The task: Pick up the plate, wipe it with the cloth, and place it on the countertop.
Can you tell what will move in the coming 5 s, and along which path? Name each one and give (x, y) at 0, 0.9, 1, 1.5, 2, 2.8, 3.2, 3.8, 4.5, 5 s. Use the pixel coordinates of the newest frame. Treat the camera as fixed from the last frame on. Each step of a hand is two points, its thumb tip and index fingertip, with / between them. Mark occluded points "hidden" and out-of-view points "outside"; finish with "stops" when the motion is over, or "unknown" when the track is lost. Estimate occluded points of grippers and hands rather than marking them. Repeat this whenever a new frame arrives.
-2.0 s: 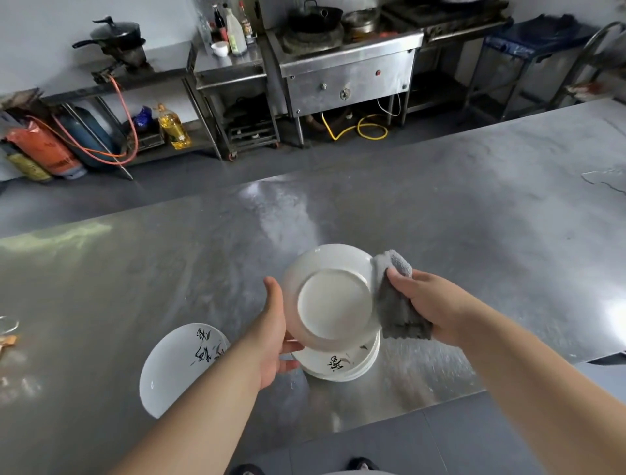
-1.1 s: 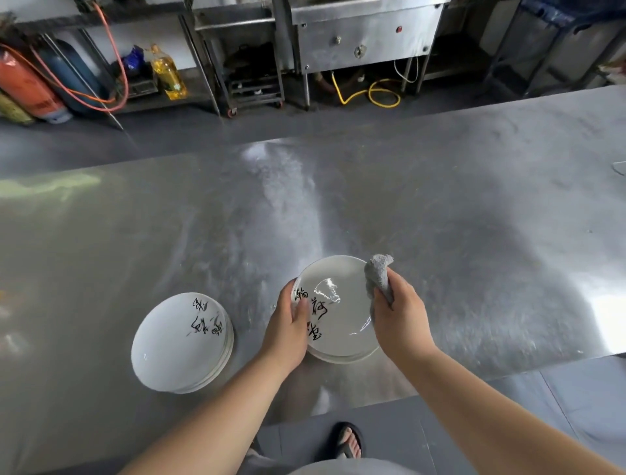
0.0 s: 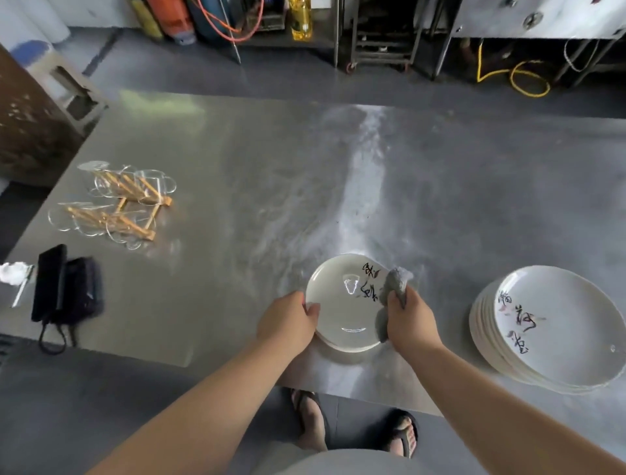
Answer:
gray cloth: (393, 294) (384, 243) (395, 249) (488, 258) (561, 233) (531, 276) (554, 219) (560, 227) (622, 244) outside
white plate with calligraphy: (348, 301) (413, 258) (419, 255) (504, 263) (554, 272) (521, 242) (584, 295) outside (599, 282) (591, 307)
left hand: (312, 303)/(300, 317) (380, 282)/(394, 237) (377, 281)/(395, 237) (454, 294)/(476, 250) (496, 298)/(520, 250) (490, 280)/(493, 220) (525, 311)/(558, 260) (556, 343)/(593, 304) (546, 305)/(546, 254) (524, 313)/(549, 274)
right hand: (395, 295)/(390, 303) (379, 276)/(386, 226) (402, 298)/(397, 236) (501, 331)/(472, 241) (570, 300)/(549, 210) (576, 348)/(513, 250) (563, 278)/(540, 190) (612, 252)/(529, 213) (599, 329)/(563, 219) outside/(609, 216)

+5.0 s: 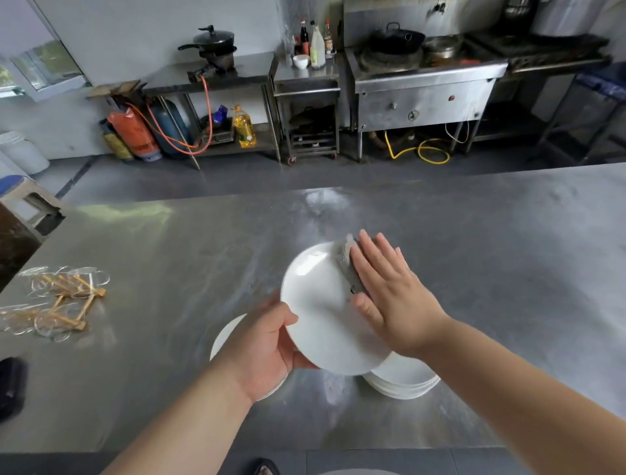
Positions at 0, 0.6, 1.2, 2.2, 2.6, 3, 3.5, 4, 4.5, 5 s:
gray cloth: (350, 262) (335, 274) (368, 251) (310, 257) (314, 284) (280, 283) (255, 294) (248, 273) (238, 284) (281, 268)
white plate with calligraphy: (339, 308) (359, 355) (371, 326) (318, 324) (272, 296) (246, 304) (214, 277) (226, 299) (207, 267) (242, 276)
left hand: (298, 319)/(318, 290) (326, 290)/(344, 294) (323, 281)/(340, 272) (276, 271)/(290, 281) (230, 275)/(245, 278) (194, 268)/(212, 281) (163, 264)/(183, 272) (182, 268)/(204, 279) (154, 260)/(180, 261) (170, 255)/(213, 281)
right hand: (351, 290)/(353, 247) (334, 281)/(340, 274) (348, 250)/(387, 256) (289, 253)/(324, 257) (308, 251)/(329, 273) (274, 252)/(295, 270) (259, 267)/(269, 279) (247, 248)/(262, 256) (248, 262)/(255, 273) (276, 244)/(289, 253)

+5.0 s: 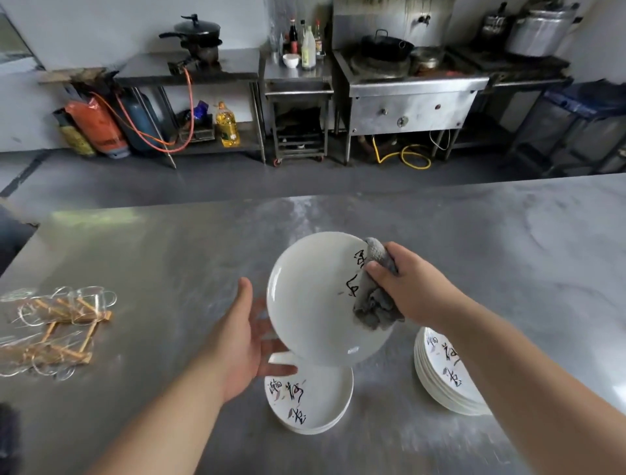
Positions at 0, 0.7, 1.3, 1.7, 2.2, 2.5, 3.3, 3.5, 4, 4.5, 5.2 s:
gray cloth: (377, 289) (357, 302) (328, 273) (319, 291) (325, 261) (318, 282) (337, 268) (373, 252) (395, 279) (379, 238) (396, 241)
white plate with calligraphy: (330, 299) (341, 298) (375, 338) (374, 336) (353, 336) (355, 346) (379, 345) (365, 318) (352, 284) (349, 279) (358, 262)
left hand: (251, 278)/(290, 305) (314, 285)/(337, 278) (339, 299)/(352, 278) (344, 302)/(354, 279) (329, 312)/(347, 296) (337, 313)/(350, 306) (340, 292)/(360, 292) (327, 286)/(351, 279) (320, 276)/(344, 269) (311, 262)/(347, 260) (332, 265)/(350, 255)
right hand: (368, 262)/(384, 272) (354, 298)/(360, 260) (331, 290)/(333, 235) (320, 316)/(321, 258) (342, 252)/(327, 267) (333, 268)/(324, 282) (335, 269)/(324, 257) (373, 268)/(373, 232) (391, 278)/(397, 243) (381, 249)/(380, 216) (388, 244)/(385, 226)

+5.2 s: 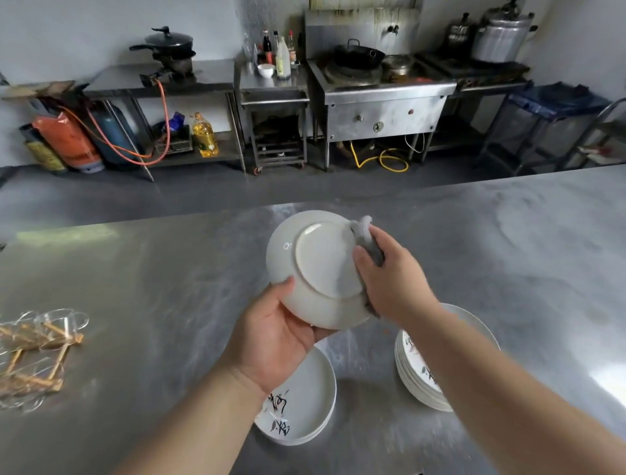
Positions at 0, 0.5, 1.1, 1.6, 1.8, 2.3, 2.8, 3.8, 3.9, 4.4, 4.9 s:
gray cloth: (366, 245) (353, 253) (369, 229) (398, 268) (453, 302) (539, 335) (495, 328) (457, 325) (422, 334) (333, 365) (335, 360)
white plate with calligraphy: (324, 269) (311, 278) (320, 247) (365, 273) (398, 287) (466, 308) (456, 344) (452, 348) stops
white plate with calligraphy: (296, 395) (296, 395) (296, 395) (296, 395) (296, 395) (296, 395) (296, 395) (296, 395) (296, 395) (293, 389) (288, 381)
left hand: (301, 273)/(321, 261) (289, 271)/(314, 266) (311, 257)/(323, 244) (352, 266)/(372, 267) (372, 269)/(387, 269) (430, 289)/(426, 321) (414, 339)/(401, 341) (333, 354)/(330, 359) (293, 371)/(291, 377) (255, 395)/(241, 413) (251, 382)/(237, 397)
right hand: (358, 249)/(355, 231) (353, 260)/(358, 234) (368, 235)/(362, 209) (396, 274)/(408, 253) (441, 261)/(439, 283) (509, 295)/(512, 327) (492, 332)/(495, 333) (448, 329)/(450, 326) (416, 339)/(418, 339) (329, 370)/(330, 368) (327, 364)/(330, 363)

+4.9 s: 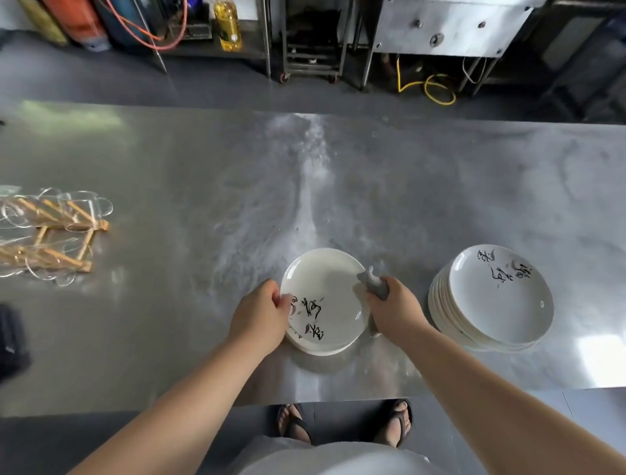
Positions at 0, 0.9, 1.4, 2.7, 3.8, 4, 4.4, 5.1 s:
gray cloth: (375, 287) (369, 157) (395, 135) (408, 185) (338, 177) (316, 202) (338, 204) (355, 200)
white plate with calligraphy: (325, 300) (329, 210) (326, 211) (333, 175) (356, 222) (338, 208) (309, 175) (321, 181)
left hand: (284, 294)/(271, 306) (289, 242)/(314, 186) (279, 241)/(311, 189) (302, 218)/(312, 162) (295, 242)/(321, 192) (270, 239)/(306, 196) (260, 178)/(302, 181) (291, 206)/(307, 173)
right hand: (366, 290)/(369, 290) (314, 239)/(328, 161) (304, 231)/(334, 135) (343, 238)/(369, 161) (279, 257)/(297, 164) (275, 313)/(268, 197) (293, 293)/(288, 206) (322, 277)/(344, 202)

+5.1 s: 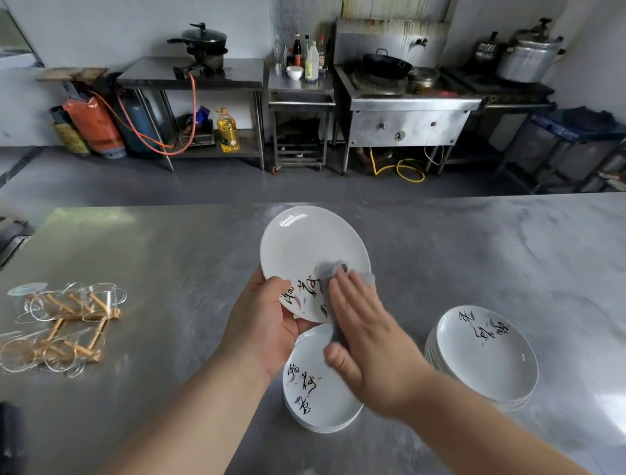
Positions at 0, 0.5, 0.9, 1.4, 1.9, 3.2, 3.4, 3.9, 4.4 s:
gray cloth: (342, 279) (370, 255) (353, 270) (436, 341) (489, 300) (557, 285) (574, 269) (593, 324) (573, 288)
white plate with calligraphy: (315, 264) (366, 322) (386, 354) (368, 322) (433, 309) (608, 356) (560, 323) (561, 303) (543, 299)
left hand: (292, 285)/(303, 259) (331, 316)/(349, 293) (348, 333)/(361, 326) (335, 325)/(348, 304) (390, 292)/(387, 284) (575, 319)/(574, 305) (543, 309)/(535, 295) (557, 305)/(547, 284) (544, 300)/(551, 296)
right hand: (321, 343)/(334, 280) (323, 310)/(329, 246) (329, 299)/(312, 262) (412, 301)/(417, 313) (517, 291)/(470, 282) (589, 279)/(534, 280) (602, 283)/(550, 253) (619, 295)/(589, 265) (573, 295)/(561, 267)

